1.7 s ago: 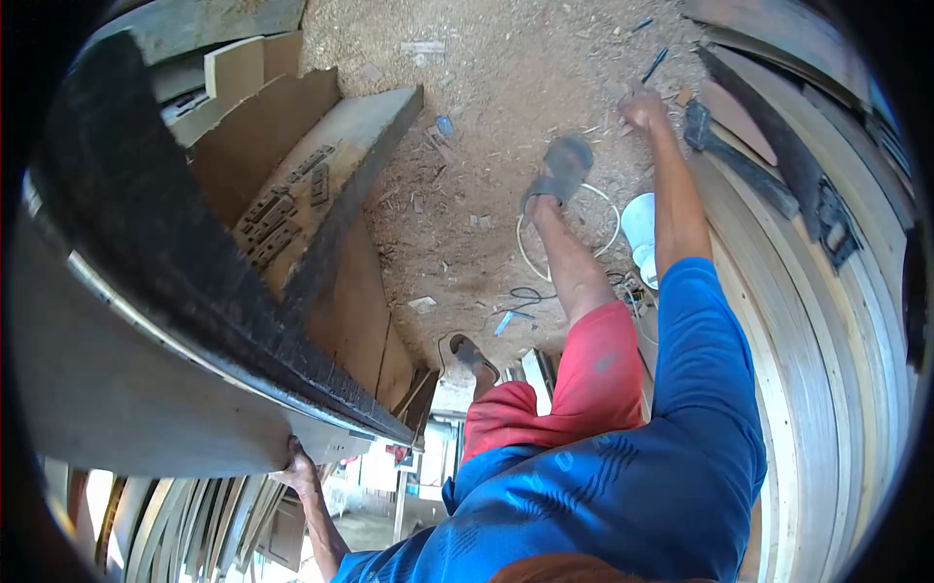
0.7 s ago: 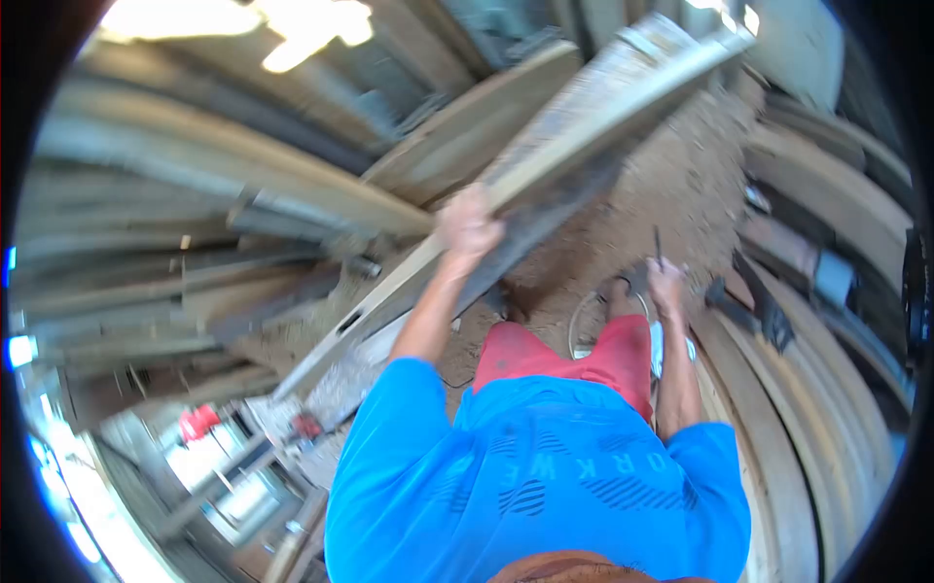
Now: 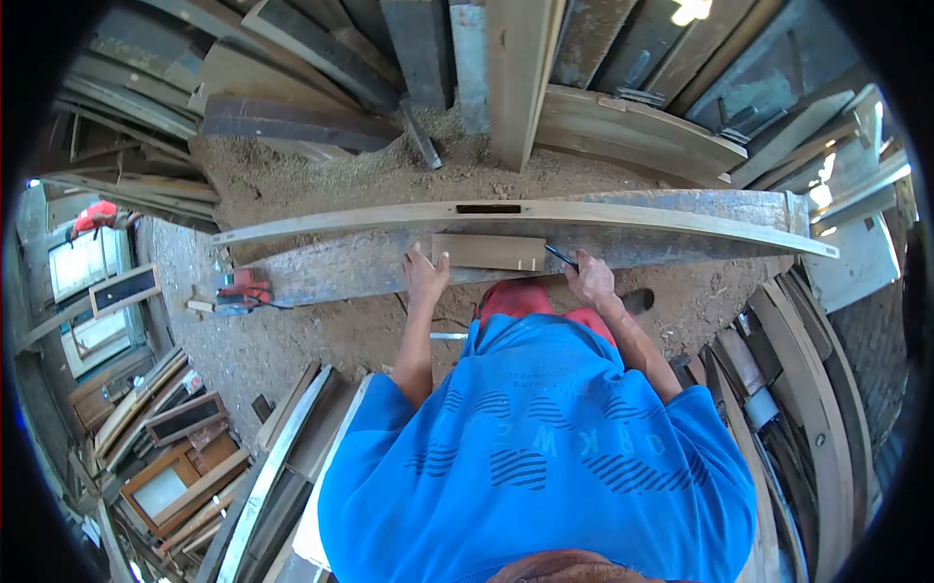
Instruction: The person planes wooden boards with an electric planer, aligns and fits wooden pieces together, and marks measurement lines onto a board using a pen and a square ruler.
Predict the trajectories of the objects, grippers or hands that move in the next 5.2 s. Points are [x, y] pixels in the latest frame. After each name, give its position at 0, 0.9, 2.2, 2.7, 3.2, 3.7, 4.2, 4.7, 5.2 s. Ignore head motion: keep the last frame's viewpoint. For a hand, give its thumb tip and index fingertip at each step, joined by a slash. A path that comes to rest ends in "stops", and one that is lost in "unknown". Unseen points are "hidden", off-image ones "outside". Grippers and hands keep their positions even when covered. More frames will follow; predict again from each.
dark marking pen: [562, 258] [609, 208] [592, 192] [584, 201] [584, 202] [585, 202] [559, 170] [553, 181] [551, 183]
short wooden block: [489, 252] [532, 241] [521, 219] [519, 224] [517, 228] stops
left hand: [446, 253]/[423, 245] [471, 246]/[466, 244] [466, 208]/[480, 214] [465, 215]/[477, 221] [467, 226]/[477, 227] [468, 227]/[476, 228] [469, 233]/[474, 230] stops
right hand: [565, 266]/[578, 257] [600, 225]/[605, 231] [585, 205]/[596, 226] [583, 212]/[598, 231] [581, 211]/[601, 224] [582, 211]/[604, 223] [534, 168]/[535, 184] [533, 188]/[531, 196] [528, 191]/[530, 202]

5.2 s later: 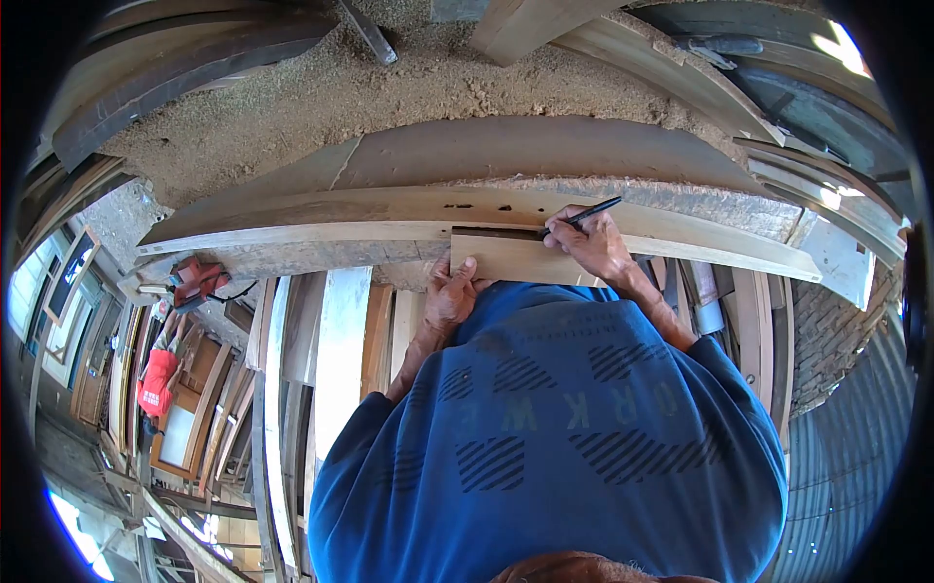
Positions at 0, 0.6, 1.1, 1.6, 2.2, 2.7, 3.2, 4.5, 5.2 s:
dark marking pen: [584, 214] [588, 209] [584, 210] [584, 209] [584, 207] [650, 232] [625, 228] [618, 240] [621, 257]
long wooden board with mortise and holes: [496, 211] [496, 211] [496, 211] [496, 211] [496, 211] [496, 211] [497, 206] [510, 199] [504, 163]
short wooden block: [522, 258] [524, 258] [524, 257] [524, 257] [524, 257] [532, 257] [488, 272] [442, 211] [524, 252]
left hand: [469, 260]/[471, 239] [469, 260]/[470, 241] [469, 260]/[470, 240] [469, 260]/[471, 241] [470, 260]/[472, 241] [471, 259]/[472, 237] [418, 277]/[417, 255] [393, 255]/[390, 237] [463, 263]/[465, 240]
right hand: [553, 224]/[551, 229] [557, 222]/[551, 229] [555, 222]/[552, 230] [556, 221]/[551, 230] [557, 220]/[552, 230] [636, 225]/[644, 195] [615, 262]/[610, 205] [597, 242]/[615, 215] [609, 257]/[621, 235]

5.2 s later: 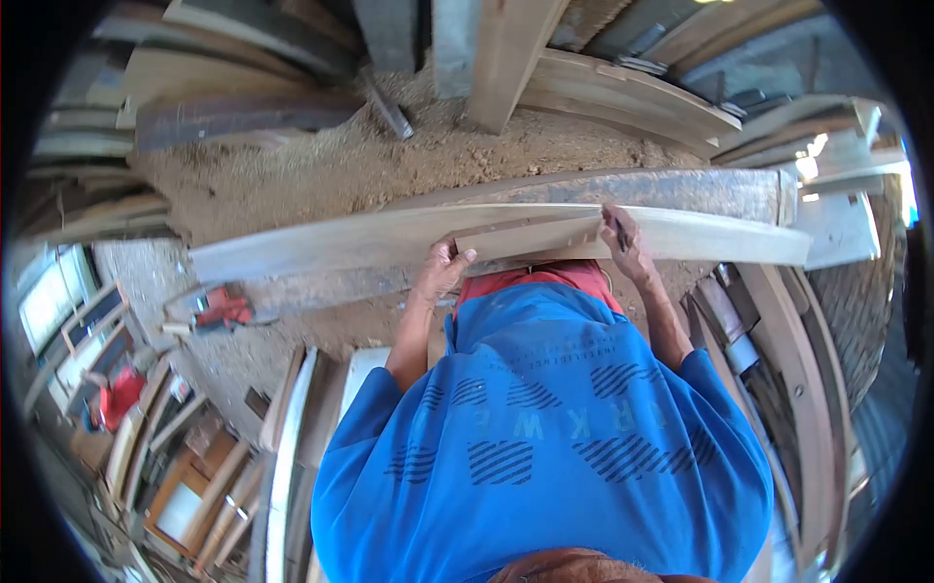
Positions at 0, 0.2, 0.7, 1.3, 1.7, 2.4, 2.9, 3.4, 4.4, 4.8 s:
dark marking pen: [616, 229] [649, 257] [685, 270] [705, 270] [708, 273] [594, 331] [615, 342] [705, 275] [737, 249] [739, 244]
long wooden board with mortise and holes: [511, 219] [492, 222] [612, 214] stops
short wooden block: [527, 238] [569, 241] [631, 243] [673, 241] [683, 228] [681, 225] [681, 227] [678, 233] [704, 227] [700, 228]
left hand: [473, 253]/[473, 236] [525, 256]/[514, 235] [509, 259]/[547, 208] [635, 245]/[647, 213] [636, 221]/[645, 199] [662, 244]/[686, 206] [661, 239]/[684, 201] [636, 256]/[683, 219] [669, 238]/[708, 216] [664, 246]/[690, 201]
right hand: [604, 229]/[610, 211] [629, 243]/[626, 248] [683, 259]/[678, 266] [707, 250]/[708, 243] [716, 254]/[722, 248] [589, 336]/[582, 336] [610, 343]/[601, 345] [706, 265]/[687, 268] [727, 242]/[721, 254] [734, 234]/[728, 245]

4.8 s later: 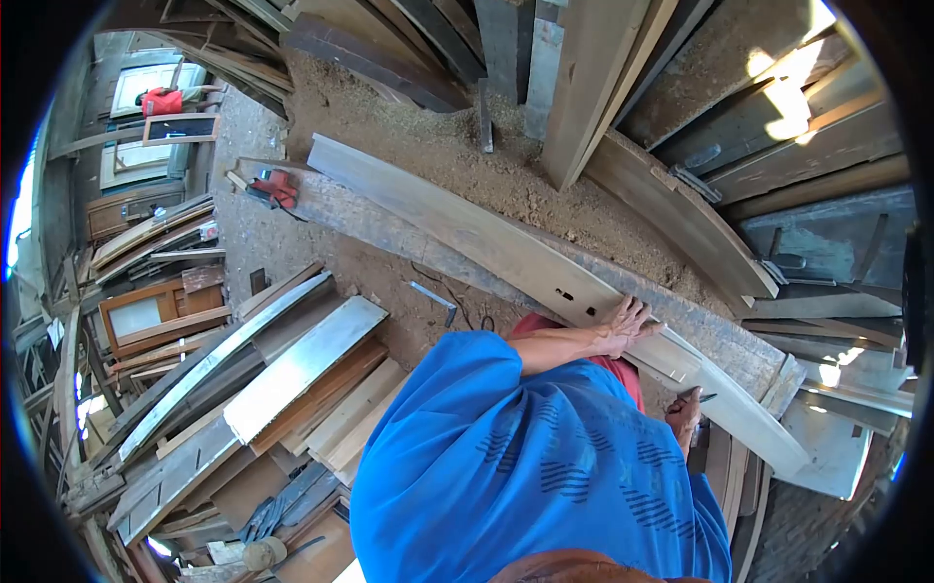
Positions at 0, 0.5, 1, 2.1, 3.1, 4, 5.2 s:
dark marking pen: [702, 399] [711, 371] [720, 375] [549, 407] hidden hidden [443, 325]
short wooden block: [658, 353] [668, 319] [664, 322] [663, 330] [667, 326] [668, 311] hidden
left hand: [615, 348]/[662, 323] [614, 328]/[661, 286] [615, 325]/[665, 288] [614, 335]/[664, 300] [615, 323]/[663, 293] [619, 307]/[663, 277] [674, 265]/[682, 237]
right hand: [702, 386]/[691, 393] [703, 364]/[692, 372] [711, 369]/[703, 382] [544, 404]/[538, 401] [484, 375]/[480, 370] [423, 334]/[418, 327] [450, 319]/[441, 316]

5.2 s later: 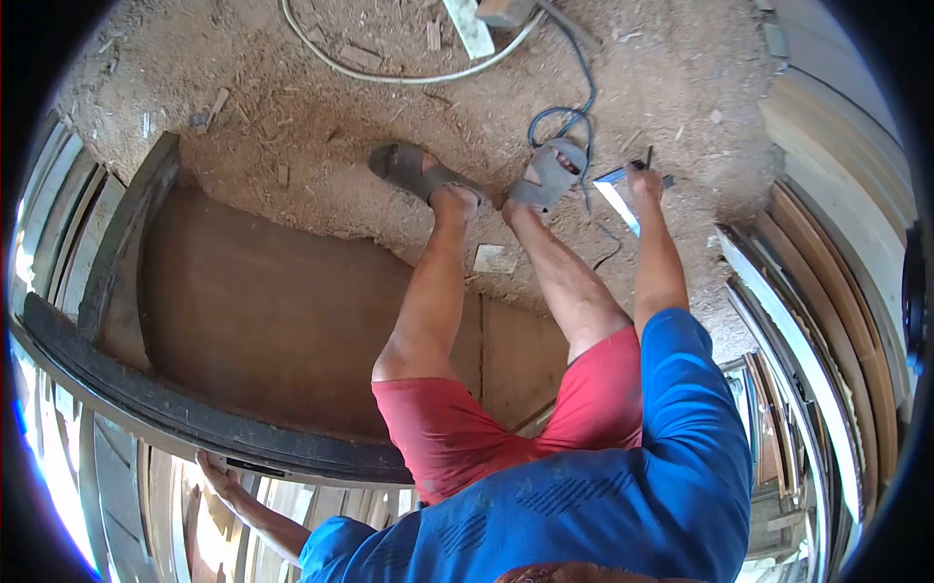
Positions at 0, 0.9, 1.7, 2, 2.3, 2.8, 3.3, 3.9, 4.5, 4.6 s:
dark marking pen: [648, 160] hidden hidden hidden hidden [193, 489] [185, 489] stops
short wooden block: hidden [168, 452] [175, 468] [175, 475] [176, 481] [170, 485] stops
metal square ruler with black handle: [614, 197] [523, 51] hidden [122, 467] [199, 447] stops
left hand: [195, 448]/[200, 438] [200, 457]/[189, 459] [212, 479]/[209, 477] [212, 484]/[209, 483] [213, 489]/[207, 490] [216, 502]/[193, 500] [216, 496]/[192, 492] stops
right hand: [624, 165]/[639, 177] [661, 118]/[675, 115] [136, 571]/[133, 567] [158, 533]/[158, 529] [205, 497]/[207, 493] [209, 496]/[209, 488] [201, 494]/[201, 489] stops

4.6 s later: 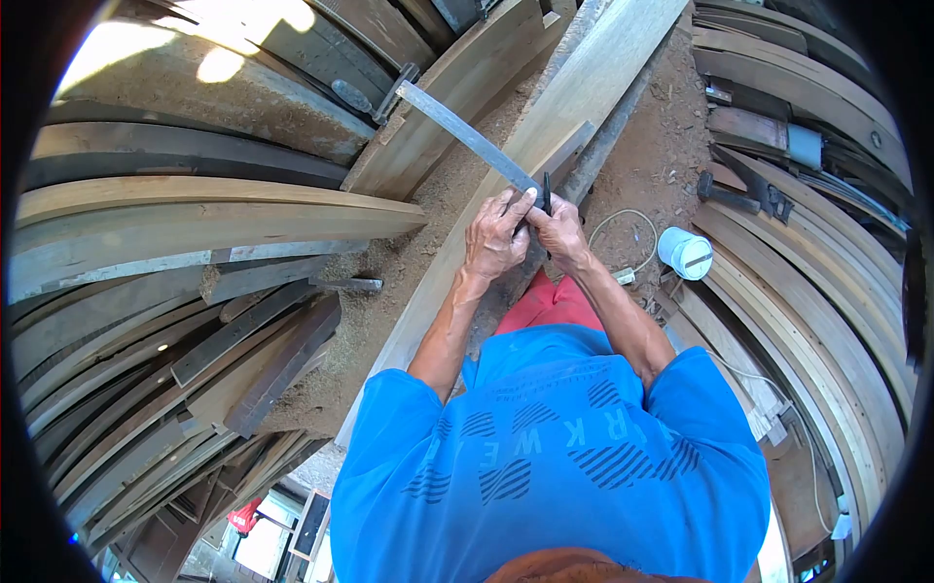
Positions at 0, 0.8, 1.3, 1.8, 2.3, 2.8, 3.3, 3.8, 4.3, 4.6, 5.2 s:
dark marking pen: [546, 194] [595, 199] [578, 214] [581, 203] [558, 202] [630, 182] [592, 193] [559, 203] [560, 199] [559, 196] [587, 189]
short wooden block: [552, 163] [551, 163] [552, 163] [552, 161] [552, 162] [532, 148] [537, 160] stops
metal square ruler with black handle: [483, 150] [485, 150] [485, 150] [484, 149] [484, 149] [571, 124] [505, 168] [504, 166] stops
left hand: [520, 229]/[531, 194] [522, 229]/[531, 191] [524, 228]/[531, 191] [523, 228]/[529, 190] [525, 227]/[528, 188] [507, 206]/[506, 166] [531, 215]/[508, 181] [533, 225]/[543, 189] stops
right hand: [524, 208]/[521, 204] [576, 190]/[577, 189] [563, 207]/[559, 196] [568, 197]/[566, 190] [539, 206]/[542, 214] [613, 168]/[609, 182] [550, 210]/[557, 212] [539, 203]/[542, 208] [540, 200]/[543, 199] [539, 199]/[540, 198] [576, 183]/[574, 190]

